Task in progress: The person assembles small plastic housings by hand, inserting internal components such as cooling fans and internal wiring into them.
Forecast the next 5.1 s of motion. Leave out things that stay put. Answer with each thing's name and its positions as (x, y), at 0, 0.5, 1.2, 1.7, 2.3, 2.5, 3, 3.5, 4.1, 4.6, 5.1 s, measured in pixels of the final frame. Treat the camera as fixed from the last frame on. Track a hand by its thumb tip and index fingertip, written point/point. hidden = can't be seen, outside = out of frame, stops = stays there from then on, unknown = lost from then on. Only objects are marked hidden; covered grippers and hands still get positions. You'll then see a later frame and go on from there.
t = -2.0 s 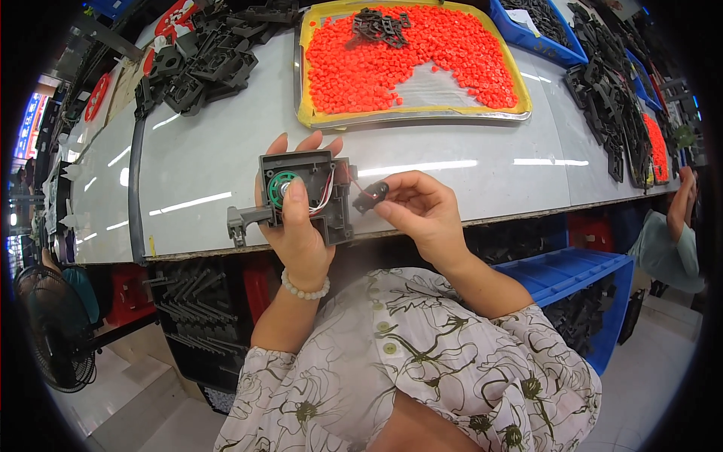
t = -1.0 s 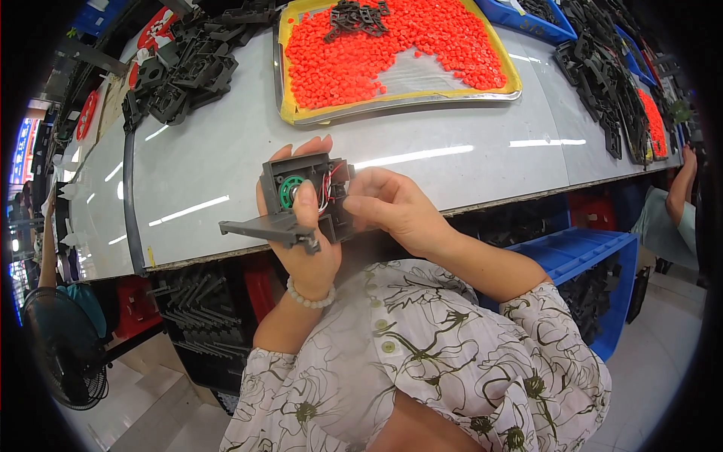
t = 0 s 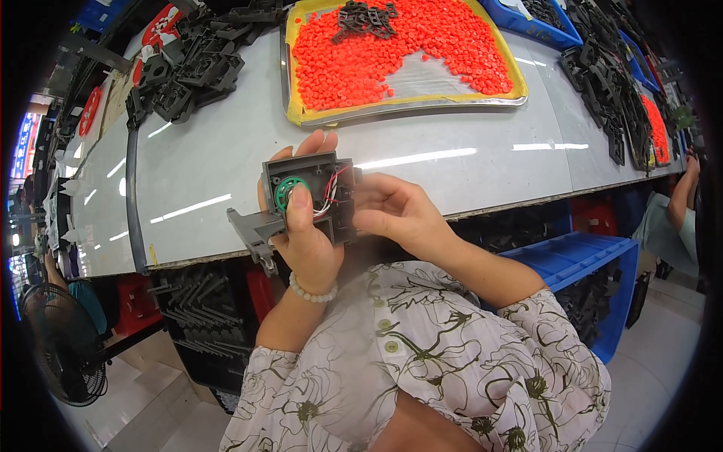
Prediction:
dark grey plastic housing with lever arm and green speaker: (308, 197) (314, 202) (318, 202) (321, 201) (320, 203) (322, 203) (319, 203) (315, 200) (318, 199) (319, 199) (326, 199)
small black wired switch board: (345, 199) (351, 207) (351, 206) (355, 206) (356, 208) (356, 208) (353, 208) (347, 205) (353, 204) stops
left hand: (300, 185)/(292, 149) (312, 193)/(300, 149) (317, 193)/(302, 154) (316, 189)/(307, 150) (318, 191)/(303, 152) (320, 192)/(305, 154) (313, 195)/(304, 155) (311, 189)/(298, 155) (315, 186)/(298, 154) (314, 184)/(302, 150) (325, 192)/(305, 153)
right hand: (357, 212)/(345, 197) (359, 223)/(366, 227) (358, 218)/(361, 218) (362, 216)/(366, 220) (362, 219)/(367, 224) (359, 220)/(365, 225) (360, 221)/(346, 190) (354, 221)/(347, 194) (362, 222)/(366, 224) (364, 216)/(362, 219) (360, 219)/(361, 216)

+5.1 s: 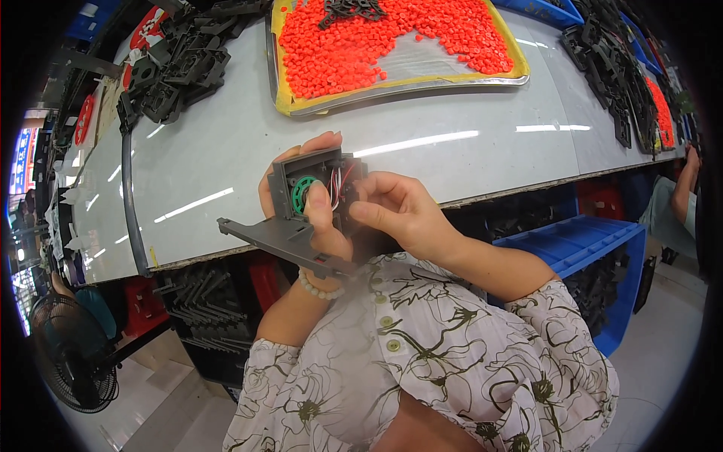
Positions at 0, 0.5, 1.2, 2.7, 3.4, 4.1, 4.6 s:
dark grey plastic housing with lever arm and green speaker: (316, 192) (312, 191) (309, 189) (318, 172) (332, 168) (299, 160) (296, 159)
dark grey plastic cover: hidden hidden hidden (523, 115) (478, 132) (340, 166) (333, 165)
left hand: (314, 184)/(293, 145) (309, 182)/(292, 146) (299, 174)/(296, 136) (303, 148)/(317, 123) (307, 148)/(327, 121) (251, 191)/(323, 123) (285, 188)/(322, 121)
right hand: (354, 210)/(356, 207) (354, 209)/(332, 180) (357, 200)/(344, 176) (555, 103)/(541, 103) (477, 140)/(487, 98) (353, 188)/(332, 123) (341, 192)/(327, 121)

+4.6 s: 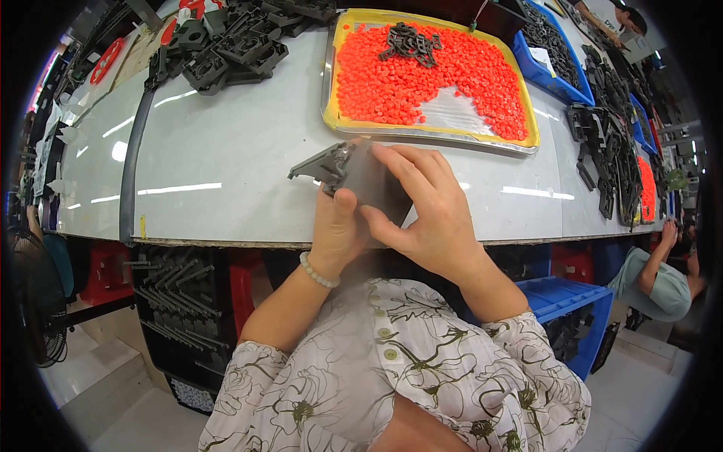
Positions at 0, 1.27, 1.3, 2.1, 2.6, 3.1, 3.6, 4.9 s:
dark grey plastic housing with lever arm and green speaker: (340, 172) (329, 198) (329, 197) (336, 191) (333, 193) (331, 192) (333, 194) (317, 190)
dark grey plastic cover: (375, 186) (355, 188) (355, 188) (374, 193) (383, 193) (381, 195) (382, 195) (338, 174)
left hand: (336, 195)/(364, 144) (273, 181)/(331, 148) (273, 181)/(332, 149) (345, 219)/(341, 140) (355, 225)/(343, 142) (351, 223)/(342, 142) (356, 223)/(345, 141) (271, 164)/(333, 145)
right hand: (373, 212)/(383, 147) (350, 256)/(407, 140) (349, 257)/(405, 140) (371, 260)/(394, 159) (374, 256)/(405, 158) (372, 262)/(406, 159) (373, 262)/(404, 161) (343, 242)/(382, 145)

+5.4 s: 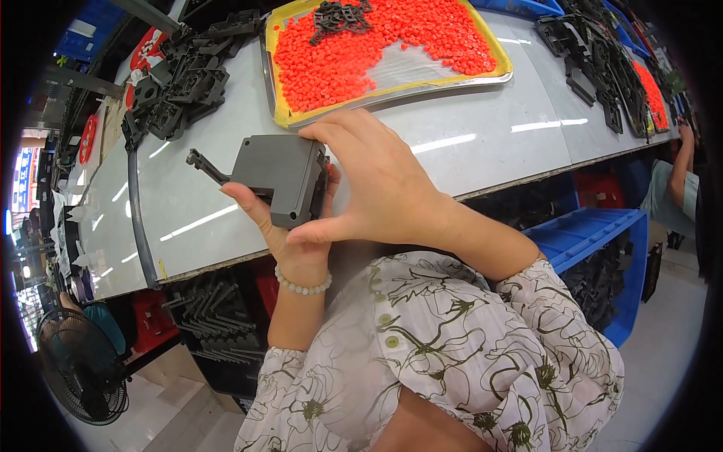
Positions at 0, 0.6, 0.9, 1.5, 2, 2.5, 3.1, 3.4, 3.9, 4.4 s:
dark grey plastic cover: (281, 173) (282, 174) (284, 175) (315, 171) (327, 170) (321, 175) (287, 178) (279, 178) (323, 175) (324, 175)
left hand: (217, 190)/(268, 150) (219, 192)/(272, 151) (220, 193)/(274, 152) (285, 181)/(296, 146) (281, 193)/(297, 139) (275, 195)/(291, 140) (238, 185)/(288, 140) (229, 190)/(271, 141) (291, 198)/(280, 138) (302, 192)/(283, 138)
right hand: (301, 236)/(314, 132) (307, 237)/(320, 135) (309, 237)/(320, 135) (342, 235)/(333, 138) (349, 234)/(335, 135) (352, 229)/(332, 139) (324, 237)/(321, 135) (317, 225)/(318, 136) (339, 162)/(320, 157) (342, 192)/(338, 117)

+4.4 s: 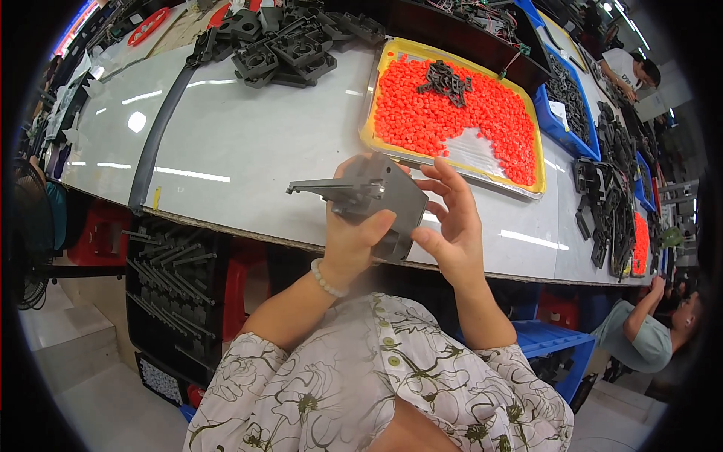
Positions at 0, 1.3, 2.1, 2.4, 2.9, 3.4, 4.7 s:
dark grey plastic housing with lever arm and green speaker: (361, 198) (370, 202) (373, 200) (375, 200) (376, 198) (375, 200) (370, 197)
left hand: (387, 211)/(373, 154) (398, 213)/(377, 162) (398, 226)/(375, 157) (400, 226)/(376, 159) (400, 218)/(378, 159) (392, 223)/(379, 161) (390, 209)/(375, 160)
right hand: (408, 227)/(428, 167) (408, 232)/(412, 172) (412, 235)/(416, 174) (416, 235)/(419, 175) (416, 230)/(421, 172) (412, 234)/(419, 175) (405, 232)/(413, 175)

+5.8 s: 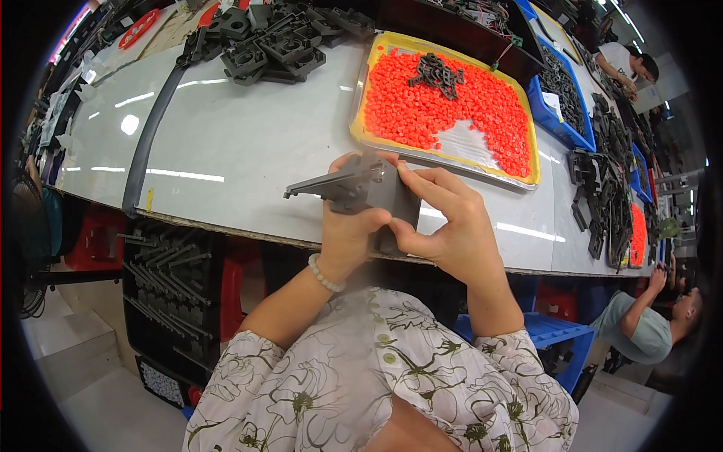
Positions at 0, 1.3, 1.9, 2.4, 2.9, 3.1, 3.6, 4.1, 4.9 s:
dark grey plastic housing with lever arm and green speaker: (361, 193) (362, 191) (359, 192) (361, 205) (352, 182) (342, 176) (341, 181) (342, 186) (281, 229)
dark grey plastic cover: (398, 203) (391, 198) (386, 205) (372, 203) (352, 185) (337, 179) (333, 185) (335, 190) (283, 233)
left hand: (384, 207)/(376, 156) (385, 208)/(374, 150) (379, 194)/(381, 156) (364, 199)/(369, 152) (324, 162)/(352, 147) (303, 149)/(349, 134) (307, 155)/(350, 140) (301, 160)/(348, 142) (250, 221)/(292, 188)
right hand: (401, 222)/(403, 167) (407, 202)/(405, 167) (376, 224)/(377, 177) (401, 193)/(369, 187) (361, 212)/(383, 148) (362, 208)/(395, 139) (382, 192)/(379, 154) (377, 200)/(374, 162) (342, 223)/(325, 204)

